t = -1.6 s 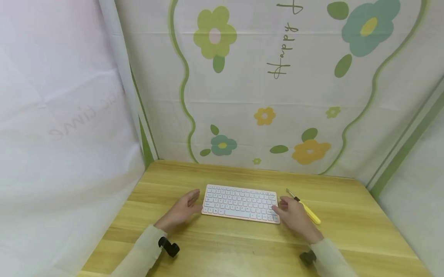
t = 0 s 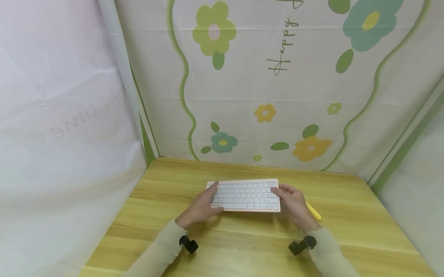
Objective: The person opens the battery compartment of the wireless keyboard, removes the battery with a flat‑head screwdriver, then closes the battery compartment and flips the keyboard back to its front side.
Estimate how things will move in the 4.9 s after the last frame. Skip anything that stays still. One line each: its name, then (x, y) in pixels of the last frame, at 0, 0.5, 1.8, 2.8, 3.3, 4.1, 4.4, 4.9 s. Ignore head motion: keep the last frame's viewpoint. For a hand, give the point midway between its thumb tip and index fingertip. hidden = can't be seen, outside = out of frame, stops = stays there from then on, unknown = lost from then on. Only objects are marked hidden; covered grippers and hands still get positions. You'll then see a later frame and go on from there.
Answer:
pink wireless keyboard with white keys: (243, 195) (237, 193) (221, 180) (241, 201) stops
small pink battery cover: hidden hidden (251, 186) (267, 188) (265, 192) stops
left hand: (221, 196) (262, 196) (204, 161) (206, 199) (204, 204) (209, 202) unknown
right hand: (274, 188) (273, 181) (254, 201) (275, 199) (274, 205) (268, 197) (265, 196) (264, 195)

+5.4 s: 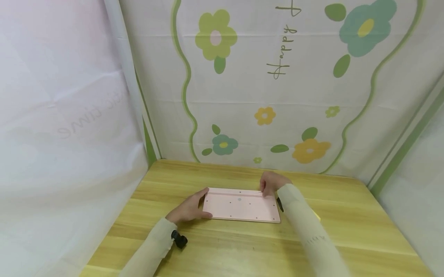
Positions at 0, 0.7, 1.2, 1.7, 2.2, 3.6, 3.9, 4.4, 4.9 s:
yellow-handled screwdriver: (316, 215) hidden hidden hidden hidden (302, 205) (302, 205) (302, 203) (299, 196)
right hand: (264, 196) (265, 195) (266, 189) (264, 187) (267, 184) (304, 208) (304, 209) (304, 207) (300, 200)

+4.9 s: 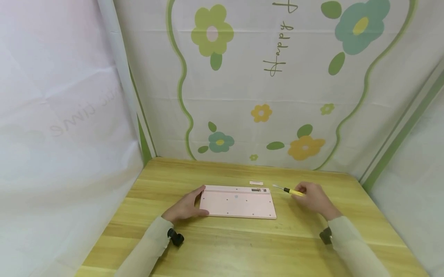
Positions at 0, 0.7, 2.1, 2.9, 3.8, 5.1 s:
yellow-handled screwdriver: (296, 192) (280, 187) (277, 181) (291, 187) (300, 198) (303, 202)
right hand: (296, 196) (280, 192) (277, 188) (290, 191) (301, 202) (260, 193)

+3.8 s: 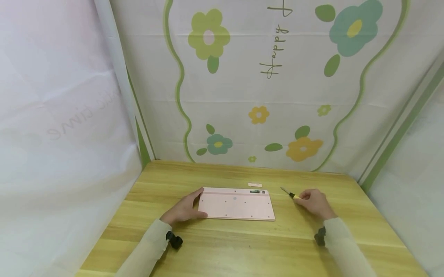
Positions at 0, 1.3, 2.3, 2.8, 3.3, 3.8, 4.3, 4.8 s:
green battery: (255, 192) (255, 191) (252, 185) (238, 180) stops
right hand: (299, 203) (259, 194) (255, 189) (239, 182) (240, 185) (241, 184) (254, 181) (256, 186)

